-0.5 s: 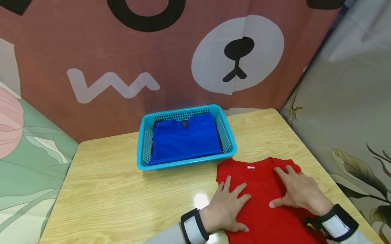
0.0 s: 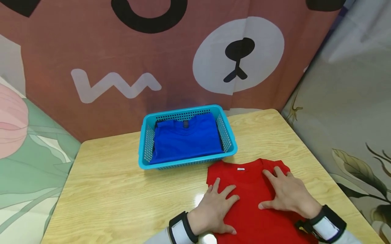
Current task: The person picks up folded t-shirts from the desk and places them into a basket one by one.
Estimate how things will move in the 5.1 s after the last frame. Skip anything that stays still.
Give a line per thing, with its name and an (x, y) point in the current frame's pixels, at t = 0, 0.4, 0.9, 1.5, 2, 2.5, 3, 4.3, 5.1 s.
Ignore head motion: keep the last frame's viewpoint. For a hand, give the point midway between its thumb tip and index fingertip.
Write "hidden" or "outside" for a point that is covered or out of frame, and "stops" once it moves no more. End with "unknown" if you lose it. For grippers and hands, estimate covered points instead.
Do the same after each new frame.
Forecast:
folded red t-shirt: (257, 209) (246, 210) (232, 209) (219, 209) (212, 209) (209, 207) stops
left hand: (241, 216) (227, 217) (214, 219) (201, 218) (194, 219) (186, 202) (169, 186) (175, 199) (169, 202)
right hand: (264, 190) (251, 189) (237, 189) (225, 189) (217, 191) (226, 175) (232, 171) (237, 193) (239, 196)

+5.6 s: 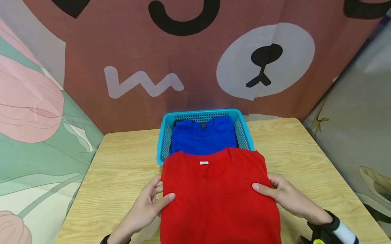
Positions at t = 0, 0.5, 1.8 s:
folded red t-shirt: (219, 198) (213, 170) (206, 139)
left hand: (175, 186) (165, 154) (173, 128)
right hand: (256, 186) (251, 153) (232, 122)

